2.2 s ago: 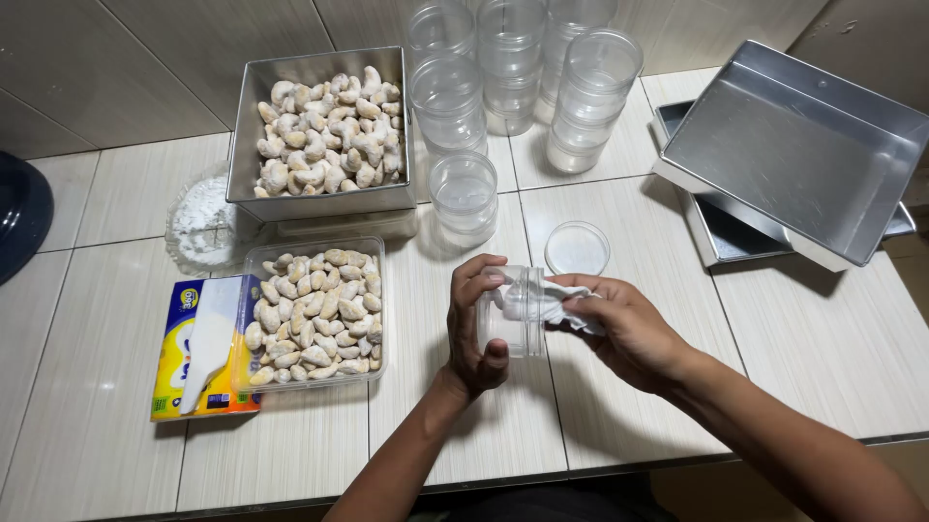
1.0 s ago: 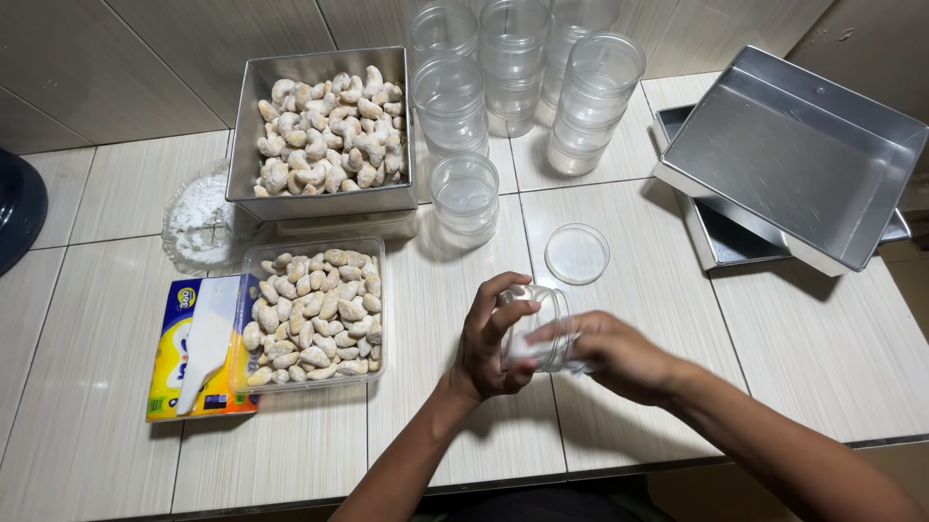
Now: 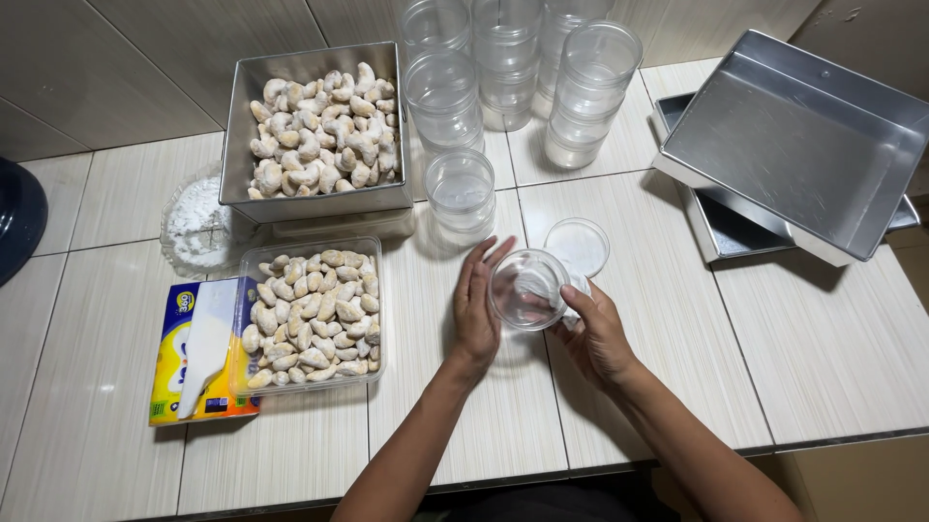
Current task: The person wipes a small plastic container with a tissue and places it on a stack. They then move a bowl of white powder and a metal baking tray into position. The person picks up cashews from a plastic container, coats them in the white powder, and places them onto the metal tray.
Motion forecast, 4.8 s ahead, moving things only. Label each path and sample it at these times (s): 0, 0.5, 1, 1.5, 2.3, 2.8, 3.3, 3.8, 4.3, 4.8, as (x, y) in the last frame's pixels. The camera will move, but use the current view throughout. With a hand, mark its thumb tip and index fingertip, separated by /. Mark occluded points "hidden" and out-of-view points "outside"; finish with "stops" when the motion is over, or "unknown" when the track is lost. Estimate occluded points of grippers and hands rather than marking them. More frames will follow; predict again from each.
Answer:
small clear plastic jar: (528, 290) (525, 303) (502, 287) (495, 285) stops
clear round plastic lid: (576, 246) (576, 246) (576, 246) (569, 249) (526, 280) (512, 311) stops
crumpled white tissue: (575, 294) (540, 311) (549, 324) (564, 230) (544, 260) (544, 290) (532, 299) (514, 326) (544, 302) (525, 299)
left hand: (476, 264)/(494, 239) (493, 283)/(518, 262) (474, 276)/(487, 246) (469, 273)/(486, 248) (526, 307)/(507, 229) (456, 303)/(500, 238) (467, 308)/(510, 253) (439, 285)/(506, 259) (500, 314)/(507, 267) (460, 300)/(508, 263)
right hand: (565, 287)/(549, 269) (568, 281)/(524, 288) (548, 299)/(527, 309) (575, 251)/(566, 233) (558, 311)/(556, 250) (553, 312)/(532, 283) (555, 326)/(531, 291) (512, 354)/(500, 322) (549, 291)/(537, 292) (535, 316)/(521, 302)

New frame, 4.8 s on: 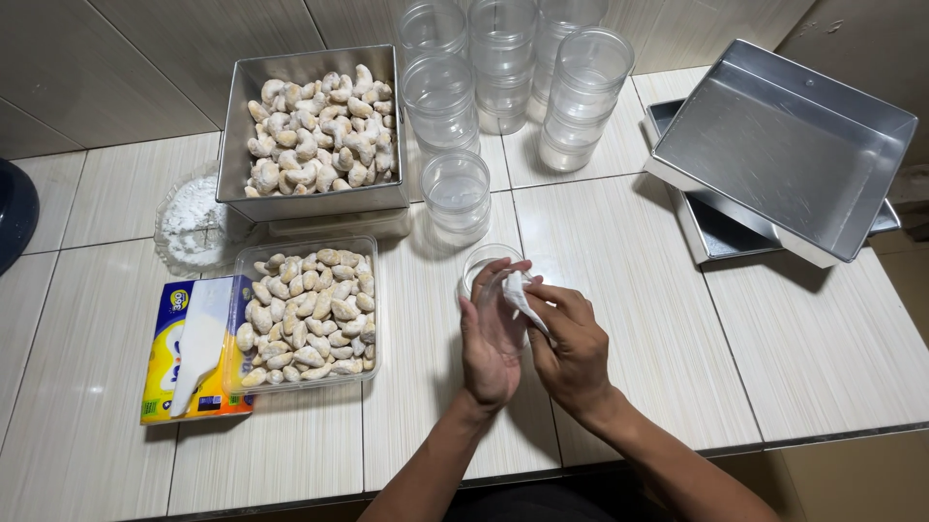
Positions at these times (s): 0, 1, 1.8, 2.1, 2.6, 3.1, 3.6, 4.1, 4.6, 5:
small clear plastic jar: (489, 278) (489, 278) (489, 278) (489, 278) (489, 278) (501, 274) (533, 283) (548, 279) (530, 290) (512, 293)
clear round plastic lid: (507, 313) (513, 321) (519, 324) (504, 310) (496, 263) (495, 269) (506, 278) (523, 276) (510, 288) (511, 283)
crumpled white tissue: (520, 296) (510, 289) (523, 301) (514, 341) (589, 251) (580, 255) (552, 270) (572, 259) (551, 282) (549, 282)
left hand: (455, 297)/(503, 261) (469, 298)/(508, 265) (486, 309)/(518, 269) (470, 302)/(505, 256) (540, 287)/(517, 228) (527, 298)/(518, 244) (524, 269)/(510, 239) (498, 287)/(508, 269) (541, 313)/(519, 252) (502, 304)/(471, 228)
right hand: (529, 312)/(515, 298) (520, 296)/(510, 292) (523, 299)/(512, 303) (515, 337)/(507, 338) (582, 252)/(586, 235) (579, 264)/(570, 240) (522, 328)/(544, 254) (555, 307)/(570, 242) (539, 328)/(543, 263) (521, 337)/(522, 240)

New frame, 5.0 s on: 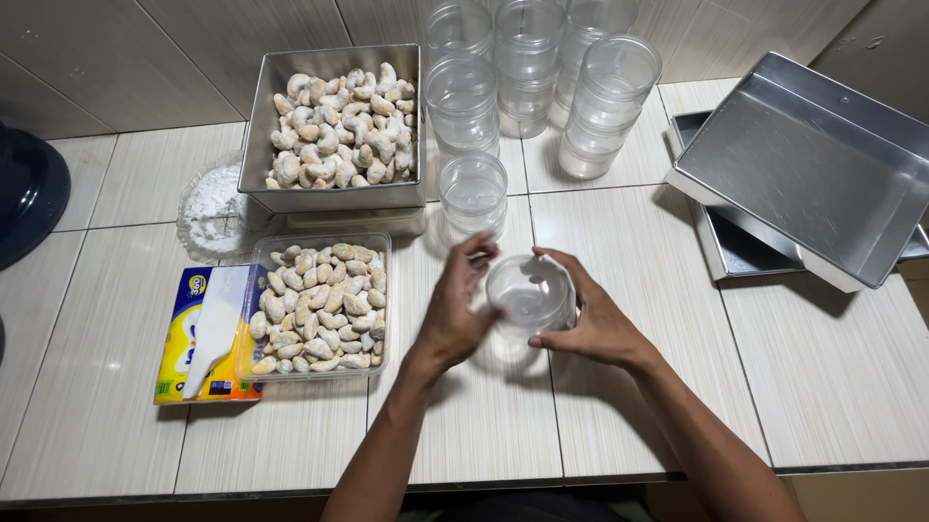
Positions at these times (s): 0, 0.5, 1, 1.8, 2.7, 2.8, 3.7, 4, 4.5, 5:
small clear plastic jar: (528, 299) (503, 171) (515, 157) (542, 113) (538, 90) (530, 114) stops
clear round plastic lid: (527, 289) (502, 157) (515, 141) (542, 100) (538, 75) (537, 79) (537, 79) hidden hidden hidden
crumpled white tissue: (566, 290) (542, 157) (553, 148) (582, 129) (570, 117) (575, 120) (207, 386) (169, 341) (176, 346) (159, 351)
short stack of clear plastic jars: (473, 196) (470, 210) (504, 200) (532, 159) (531, 138) (527, 158) stops
yellow and blue tissue pack: (211, 334) (211, 334) (211, 334) (211, 334) (211, 334) (211, 334) (211, 334) (211, 334) (214, 344) (195, 349)
left hand: (519, 310)/(490, 232) (495, 235)/(435, 199) (526, 220)/(473, 183) (539, 190)/(504, 184) (529, 162)/(521, 174) (522, 166)/(521, 175) (162, 375)/(153, 377) (142, 339)/(106, 329) (205, 388)/(161, 352) (199, 414)/(134, 367)
right hand: (534, 344)/(541, 246) (481, 211)/(534, 117) (489, 196)/(546, 113) (530, 141)/(586, 89) (538, 122)/(576, 77) (554, 124)/(584, 77) (218, 359)/(223, 350) (199, 308)/(193, 293) (212, 312)/(200, 281) (196, 322)/(179, 286)

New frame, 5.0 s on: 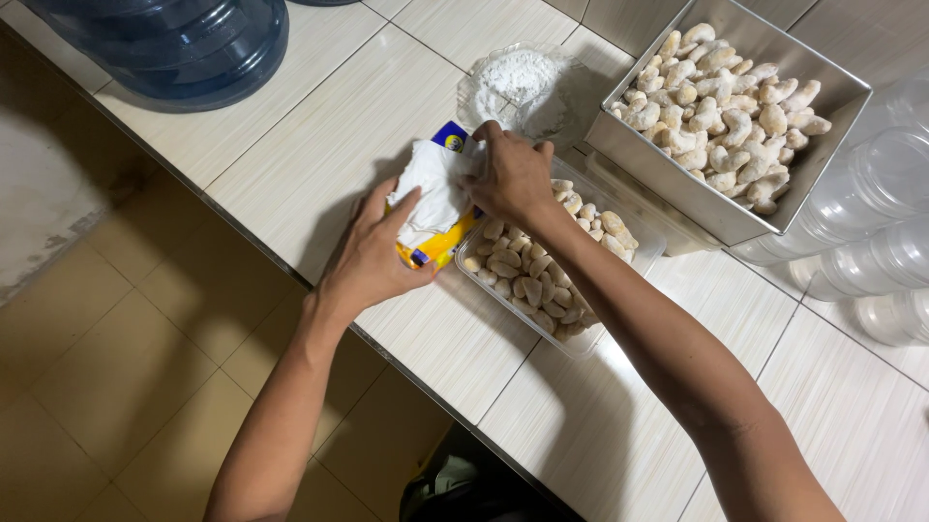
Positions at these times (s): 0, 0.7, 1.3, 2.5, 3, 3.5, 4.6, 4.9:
crumpled white tissue: (433, 190) (411, 216) stops
yellow and blue tissue pack: (438, 203) (412, 231) stops
glass bowl of white powder: (520, 94) (524, 101) (532, 97) (646, 159) (737, 449) (689, 442) (703, 449) (713, 453)
left hand: (430, 270)/(415, 190) (360, 74)/(385, 78) (484, 46)/(480, 69) (574, 136)/(578, 129) (677, 422)/(674, 395) (651, 437)/(639, 399) (636, 450)/(624, 391) outside
right hand: (467, 185)/(478, 143) (516, 57)/(510, 35) (573, 66)/(585, 71) unknown

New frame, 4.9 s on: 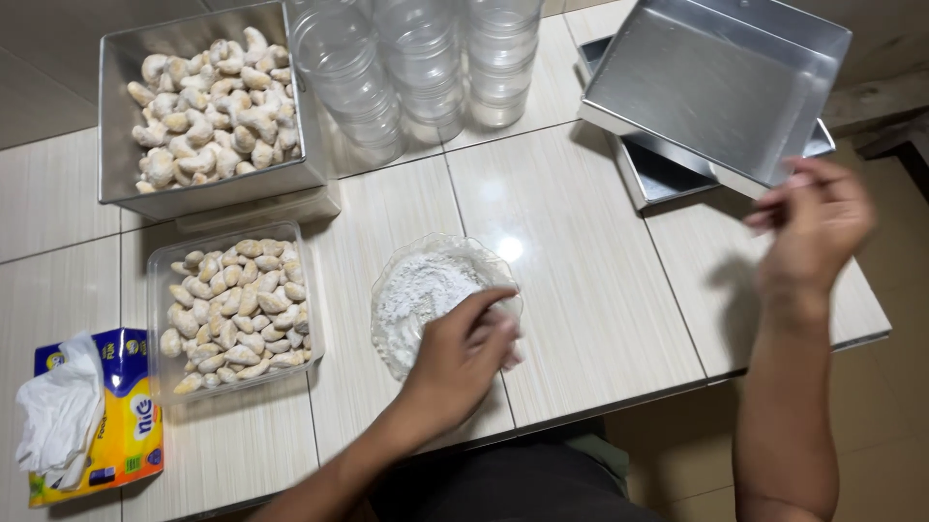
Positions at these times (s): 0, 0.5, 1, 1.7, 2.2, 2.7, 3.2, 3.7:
square metal baking tray: (717, 81) (717, 81) (704, 75) (700, 72) (736, 78) (724, 206) (666, 297) (655, 288)
square metal baking tray: (701, 119) (705, 111) (700, 97) (684, 80) (669, 60) stops
left hand: (512, 323)/(519, 291) (660, 185)/(617, 169) (634, 170)/(623, 163) (617, 153)/(623, 160) (579, 116)/(592, 127) (619, 233)/(604, 212) (581, 358)/(551, 319) (570, 361)/(540, 317)
right hand: (780, 182)/(779, 167) (860, 127)/(835, 135) (790, 129)/(775, 127) (800, 134)/(813, 147) (851, 132)/(827, 124) (864, 236)/(864, 211) (782, 312)/(782, 289) (761, 297)/(765, 278)

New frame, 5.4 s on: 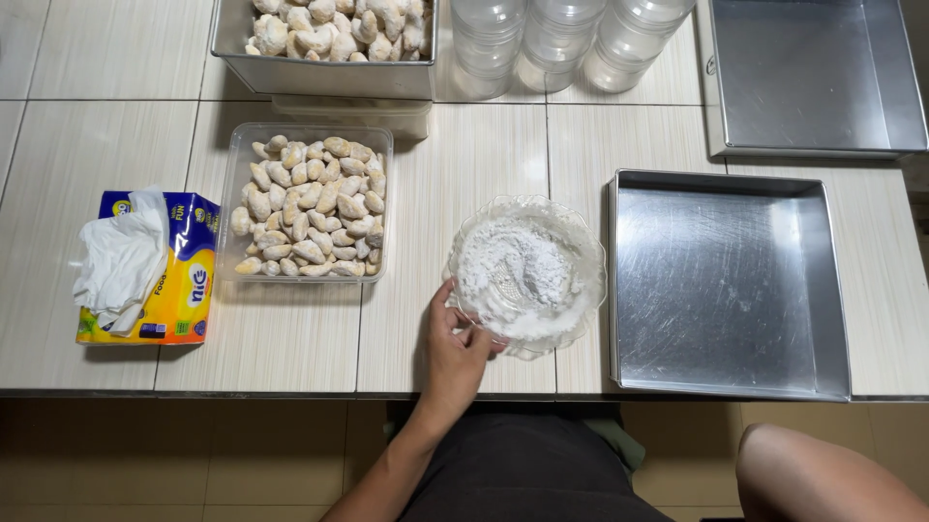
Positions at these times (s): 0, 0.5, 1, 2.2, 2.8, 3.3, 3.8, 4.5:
glass bowl of white powder: (525, 276) (516, 260) (516, 260) (516, 260) (516, 260) (516, 260) (516, 260) (511, 240)
square metal baking tray: (727, 284) (727, 284) (727, 284) (727, 284) (722, 276) (720, 260) stops
clear square plastic container of cashews: (308, 204) (308, 204) (309, 204) (367, 254) (375, 250) stops
left hand: (480, 335)/(445, 278) (351, 321)/(313, 303) (235, 271)/(231, 241) (290, 330)/(290, 290) (293, 321)/(293, 287) (288, 314)/(292, 282) (238, 181)/(256, 166) (255, 153)/(278, 142)

